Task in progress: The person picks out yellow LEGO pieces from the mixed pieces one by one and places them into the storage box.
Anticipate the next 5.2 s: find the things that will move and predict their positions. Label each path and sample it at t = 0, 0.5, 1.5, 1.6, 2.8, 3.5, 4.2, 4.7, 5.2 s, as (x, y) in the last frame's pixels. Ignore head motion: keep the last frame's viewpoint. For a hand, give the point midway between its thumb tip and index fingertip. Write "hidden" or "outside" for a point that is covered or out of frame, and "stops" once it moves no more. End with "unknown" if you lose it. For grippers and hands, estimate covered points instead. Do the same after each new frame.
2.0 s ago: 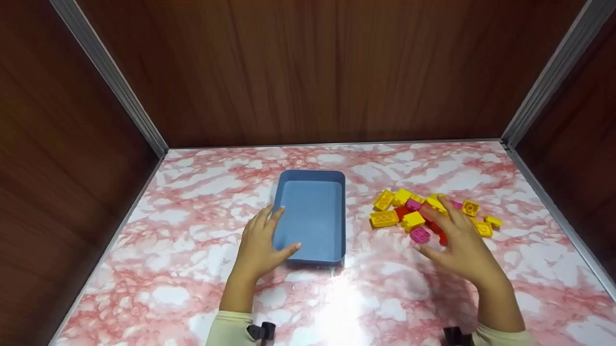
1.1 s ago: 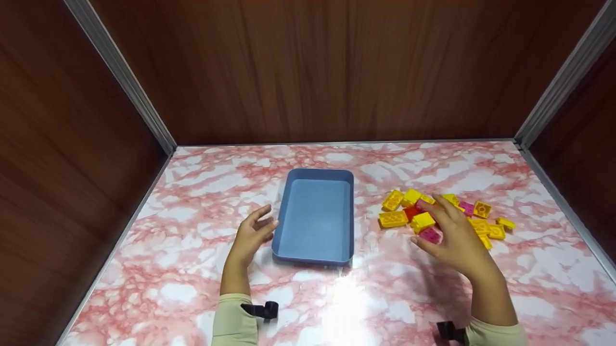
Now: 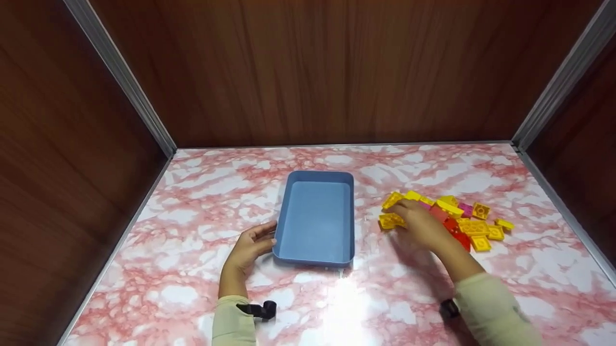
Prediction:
yellow 2x4 LEGO brick: (391, 221) (386, 223) (373, 225) (369, 225) (315, 223) (324, 225) stops
right hand: (395, 217) (384, 221) (370, 224) (367, 224) (320, 219) (337, 211) (383, 188) (387, 196) (388, 202)

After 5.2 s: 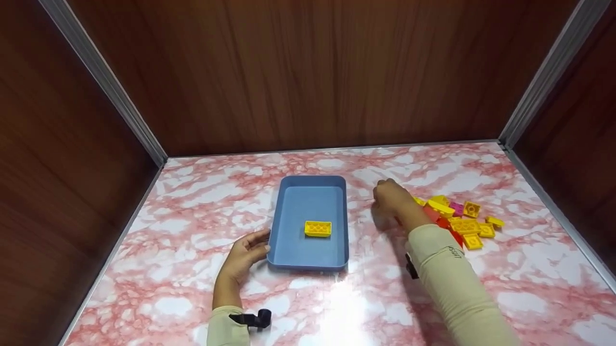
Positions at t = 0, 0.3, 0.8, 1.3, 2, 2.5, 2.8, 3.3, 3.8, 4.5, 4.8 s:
yellow curved LEGO brick: (379, 203) (377, 204) (361, 206) (334, 216) (333, 230) (337, 229) stops
right hand: (381, 204) (381, 202) (360, 204) (337, 213) (336, 229) (338, 224) (347, 224) (385, 214) (411, 223) (413, 228) (412, 229)

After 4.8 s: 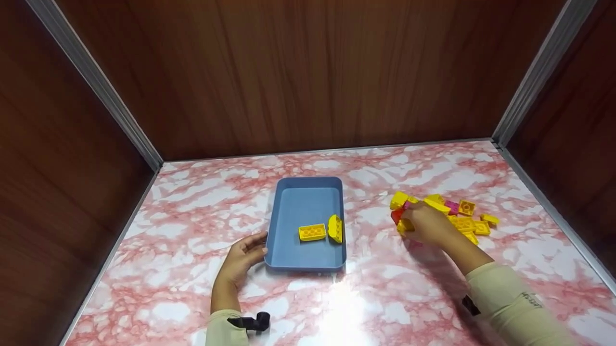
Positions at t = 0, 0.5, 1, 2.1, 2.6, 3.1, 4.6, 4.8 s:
yellow 2x2 LEGO brick: (405, 226) (398, 222) (371, 226) (321, 252) stops
right hand: (408, 228) (399, 222) (374, 227) (327, 251) (326, 252) (349, 237) (455, 216) (455, 219)

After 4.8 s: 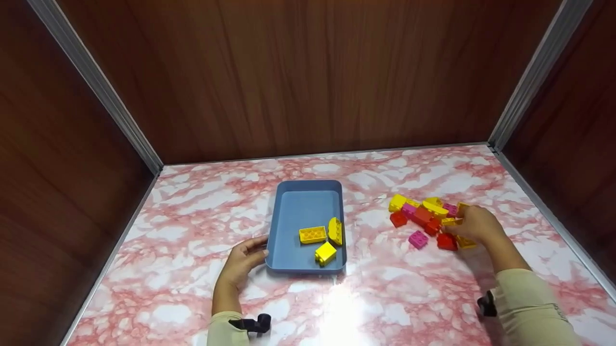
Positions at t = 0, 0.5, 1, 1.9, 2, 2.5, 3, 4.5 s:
flat yellow 2x4 LEGO plate: (451, 223) (452, 223) (447, 214) (383, 226) (376, 229) (335, 245) (308, 250) (306, 255)
right hand: (453, 221) (456, 222) (449, 214) (386, 224) (377, 228) (336, 243) (310, 249) (338, 226)

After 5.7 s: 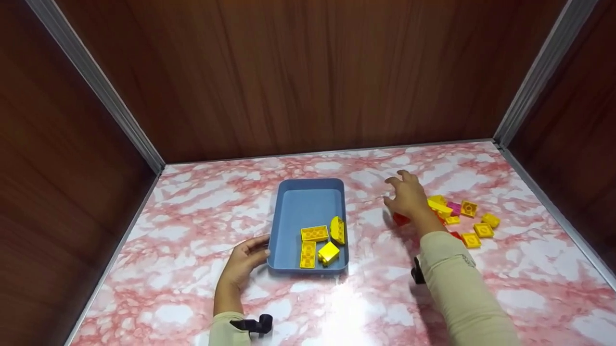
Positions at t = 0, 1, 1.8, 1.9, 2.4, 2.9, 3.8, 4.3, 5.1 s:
yellow 2x2 LEGO brick: hidden (392, 195) (363, 202) (357, 202) (331, 213) (325, 219) stops
right hand: (389, 188) (390, 195) (362, 199) (355, 201) (332, 211) (330, 216) (346, 206) (365, 200) (407, 198)

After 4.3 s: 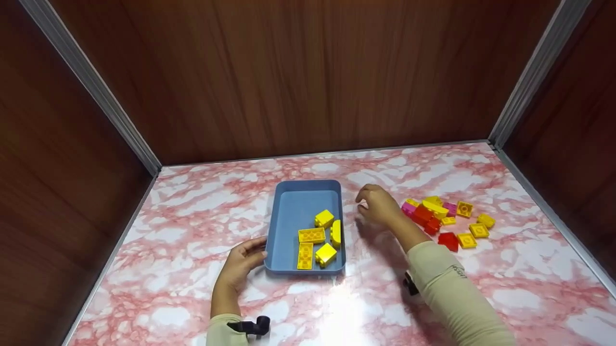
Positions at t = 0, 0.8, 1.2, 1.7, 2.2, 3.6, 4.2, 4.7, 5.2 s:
small yellow LEGO piece: (412, 202) hidden hidden (410, 197) (409, 194) (333, 217) (320, 232) stops
right hand: (362, 201) (404, 199) (411, 203) (413, 195) (413, 190) (338, 214) (322, 227) (325, 227) (337, 223)

